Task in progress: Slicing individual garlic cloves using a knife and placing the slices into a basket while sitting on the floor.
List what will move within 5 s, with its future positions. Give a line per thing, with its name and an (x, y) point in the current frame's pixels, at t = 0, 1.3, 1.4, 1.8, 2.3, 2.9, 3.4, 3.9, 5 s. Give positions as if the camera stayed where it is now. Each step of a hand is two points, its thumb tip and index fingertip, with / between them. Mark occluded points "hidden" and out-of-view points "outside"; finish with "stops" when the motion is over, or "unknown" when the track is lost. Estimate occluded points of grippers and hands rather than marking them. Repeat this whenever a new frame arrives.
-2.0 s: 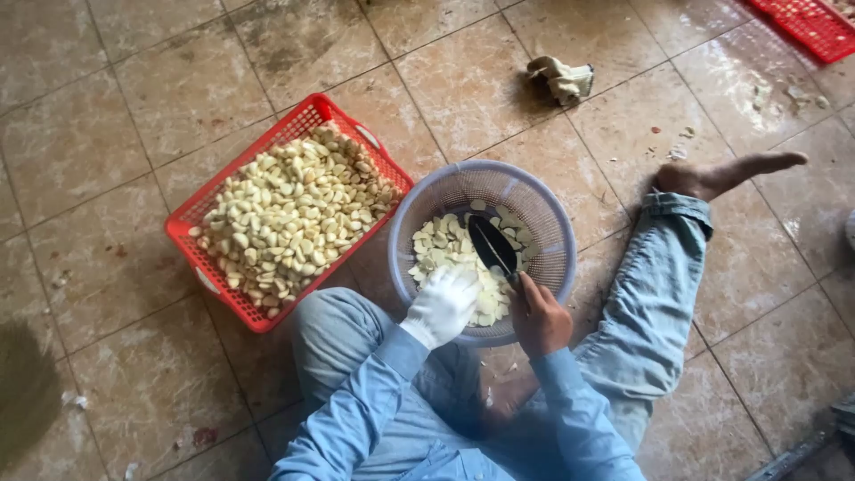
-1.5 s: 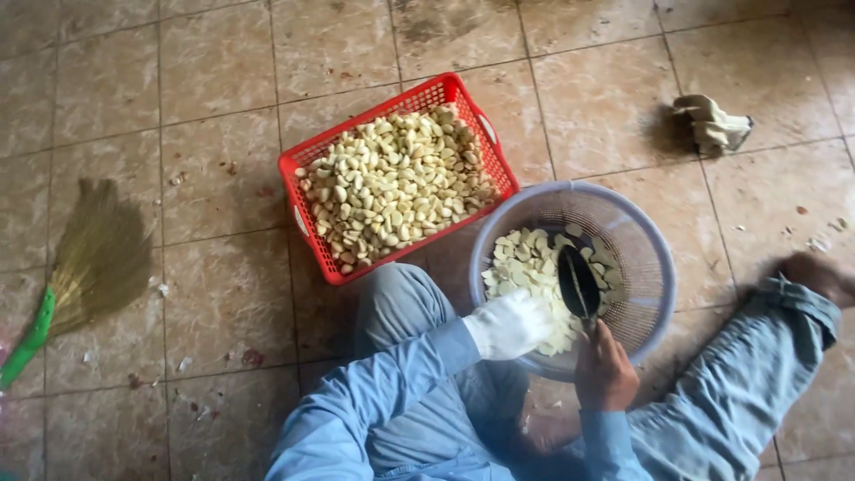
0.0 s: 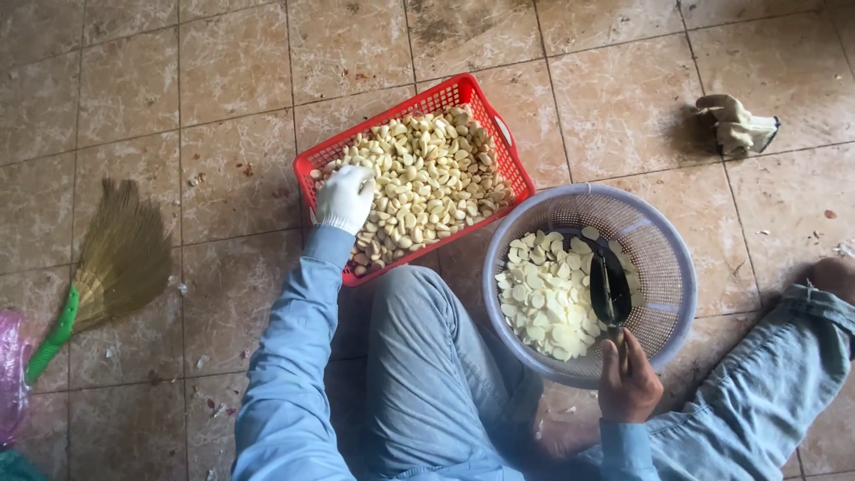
dark oval-bladed slicing knife with wooden handle: (612, 297) (600, 312) (592, 305) (556, 312) (541, 309) (559, 301) (564, 298) (608, 303) (613, 302)
peeled garlic cloves: (363, 186) (562, 341) (561, 344) hidden hidden hidden hidden (532, 276) (542, 267)
left hand: (368, 183)/(371, 176) (551, 350)/(564, 321) (551, 344)/(562, 312) (538, 273)/(547, 285) (528, 255)/(537, 263) (517, 259)/(552, 264) (517, 254)/(538, 265) (534, 258)/(531, 263) (544, 258)/(544, 249)
right hand: (610, 346)/(630, 332) (568, 352)/(585, 336) (557, 345)/(580, 331) (573, 356)/(576, 348) (556, 349)/(561, 339) (572, 336)/(574, 329) (575, 340)/(582, 330) (613, 347)/(616, 338) (620, 347)/(622, 339)

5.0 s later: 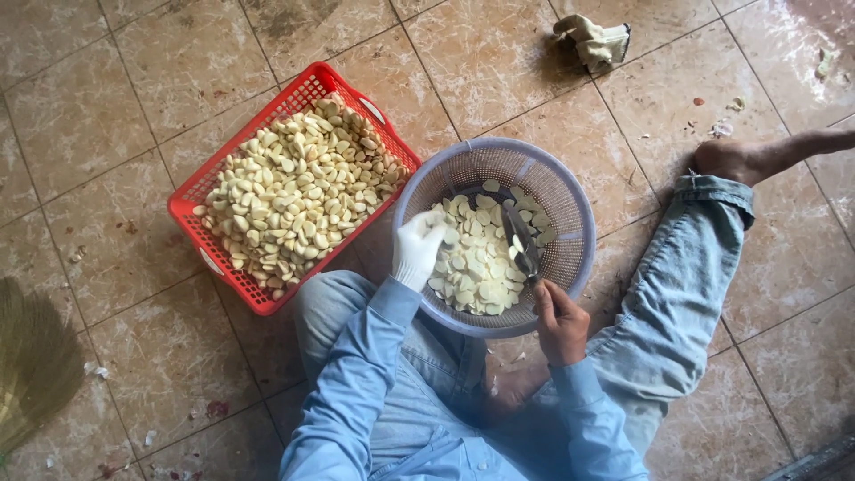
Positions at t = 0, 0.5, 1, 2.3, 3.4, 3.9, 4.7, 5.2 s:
dark oval-bladed slicing knife with wooden handle: (522, 250) (479, 266) (473, 262) (491, 247) (509, 254) (505, 250) (509, 252) (489, 249)
left hand: (448, 227)/(447, 219) (445, 239)/(449, 234) (438, 225)/(458, 239) (437, 237)/(474, 251) (290, 207)/(286, 213) (292, 199)/(286, 197) (290, 194)/(293, 189) (468, 306)/(470, 292)
right hand: (538, 290)/(539, 281) (500, 306)/(502, 295) (491, 299)/(498, 285) (507, 287)/(515, 274) (527, 291)/(537, 276) (521, 286)/(531, 275) (521, 289)/(529, 278) (478, 302)/(498, 278)

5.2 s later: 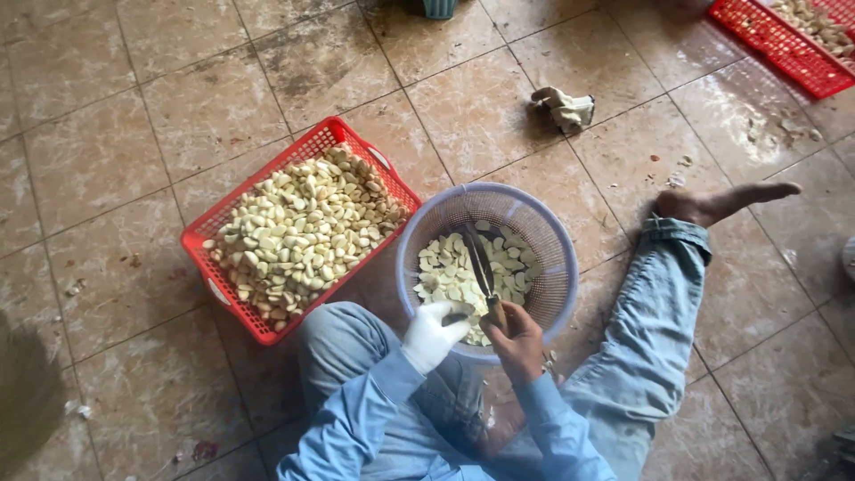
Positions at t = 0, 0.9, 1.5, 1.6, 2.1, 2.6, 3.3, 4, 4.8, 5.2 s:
dark oval-bladed slicing knife with wooden handle: (484, 275) (487, 272) (461, 299) (459, 299) (453, 296) (454, 301) (485, 274) (503, 277) (509, 284) (443, 301)
left hand: (469, 325)/(470, 313) (490, 319)/(490, 312) (423, 270)/(447, 269) (428, 265)/(442, 276) (431, 266)/(440, 275) (423, 259)/(439, 273) (431, 267)/(456, 273) (470, 326)/(463, 313) (312, 235)/(313, 229) (413, 282)/(425, 282)
right hand: (476, 325)/(493, 302) (481, 321)/(495, 300) (484, 332)/(490, 314) (480, 332)/(487, 315) (473, 327)/(481, 312) (473, 335)/(479, 319) (497, 312)/(508, 298) (516, 316)/(527, 300) (521, 325)/(532, 307) (462, 339)/(468, 323)

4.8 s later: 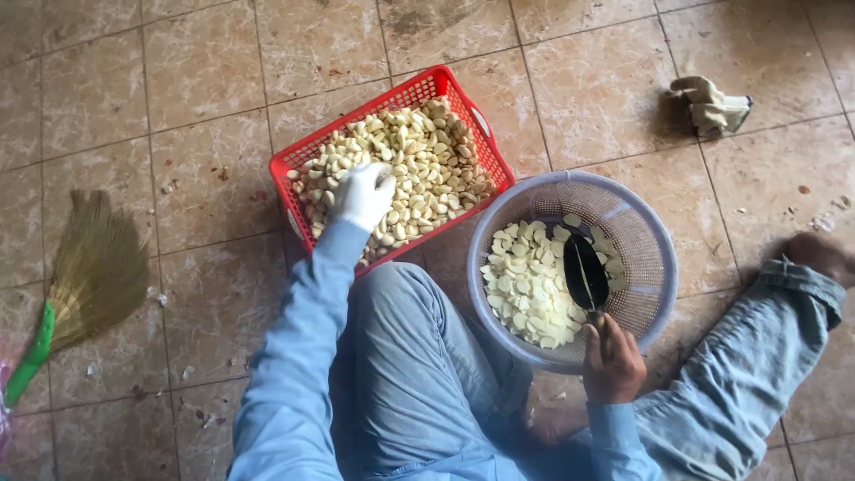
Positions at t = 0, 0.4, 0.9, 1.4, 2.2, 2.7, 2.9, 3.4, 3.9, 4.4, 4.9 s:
dark oval-bladed slicing knife with wooden handle: (588, 282) (513, 284) (533, 280) (523, 288) (538, 279) (559, 265) (573, 265) (588, 277) (581, 280) (588, 280) (556, 275)
peeled garlic cloves: hidden hidden hidden hidden hidden hidden hidden hidden hidden (370, 185) (522, 295)
left hand: (391, 181)/(393, 175) (485, 255)/(496, 257) (508, 250)/(511, 265) (517, 243)/(528, 259) (521, 257)/(522, 256) (507, 239)/(542, 257) (511, 248)/(544, 261) (533, 322)/(536, 303) (367, 192)/(366, 194) (375, 195)/(378, 178) (518, 309)/(521, 281)
right hand: (590, 328)/(608, 314) (525, 329)/(535, 314) (542, 321)/(553, 307) (534, 327)/(541, 319) (546, 321)/(556, 312) (562, 307)/(575, 297) (574, 306)/(589, 297) (588, 321)/(603, 310) (588, 324)/(604, 311) (589, 325)/(606, 310) (539, 312)/(556, 295)

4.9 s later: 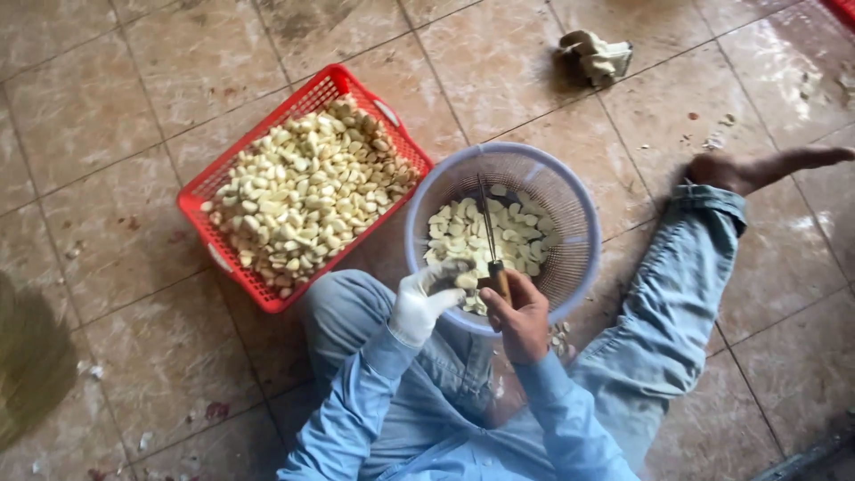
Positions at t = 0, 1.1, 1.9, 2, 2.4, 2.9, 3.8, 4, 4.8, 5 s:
dark oval-bladed slicing knife with wooden handle: (493, 254) (479, 253) (473, 267) (478, 261) (486, 259) (492, 243) (501, 236) (483, 260) (486, 262) (501, 247)
left hand: (464, 295)/(462, 267) (467, 288)/(476, 277) (448, 231)/(464, 245) (445, 235)/(459, 242) (452, 231)/(470, 242) (456, 230)/(474, 235) (456, 228)/(478, 232) (449, 220)/(478, 226) (462, 209)/(468, 233) (463, 225)/(484, 225)
right hand: (484, 292)/(497, 272) (480, 308)/(498, 283) (490, 302)/(497, 290) (493, 296)/(500, 284) (495, 296)/(501, 287) (501, 282)/(507, 273) (509, 277)/(517, 268) (498, 298)/(504, 288) (500, 299)/(507, 289) (509, 285)/(517, 276)

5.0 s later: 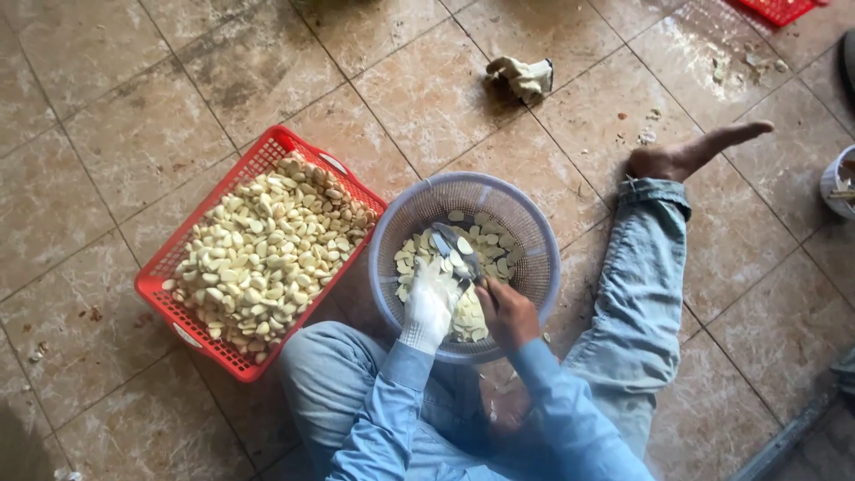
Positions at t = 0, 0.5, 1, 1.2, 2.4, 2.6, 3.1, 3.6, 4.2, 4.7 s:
dark oval-bladed slicing knife with wooden handle: (461, 258) (468, 254) (479, 253) (480, 259) (448, 263) (458, 263) (457, 264) (436, 282) (447, 265) (447, 266)
peeled garlic cloves: hidden hidden hidden hidden (428, 284) (448, 307) hidden hidden hidden hidden
left hand: (417, 244)/(440, 239) (423, 256)/(443, 248) (435, 311)/(436, 295) (328, 271)/(327, 270) (433, 304)/(423, 272) (453, 321)/(443, 278) (420, 281)/(427, 270) (402, 270)/(417, 270) (406, 256)/(425, 254) (400, 249)/(426, 248)
right hand: (475, 293)/(481, 283) (486, 288)/(496, 272) (498, 291)/(508, 270) (502, 294)/(510, 275) (450, 314)/(462, 281) (453, 311)/(465, 281) (468, 310)/(477, 293) (455, 316)/(459, 302) (463, 302)/(466, 293) (463, 300)/(466, 290)

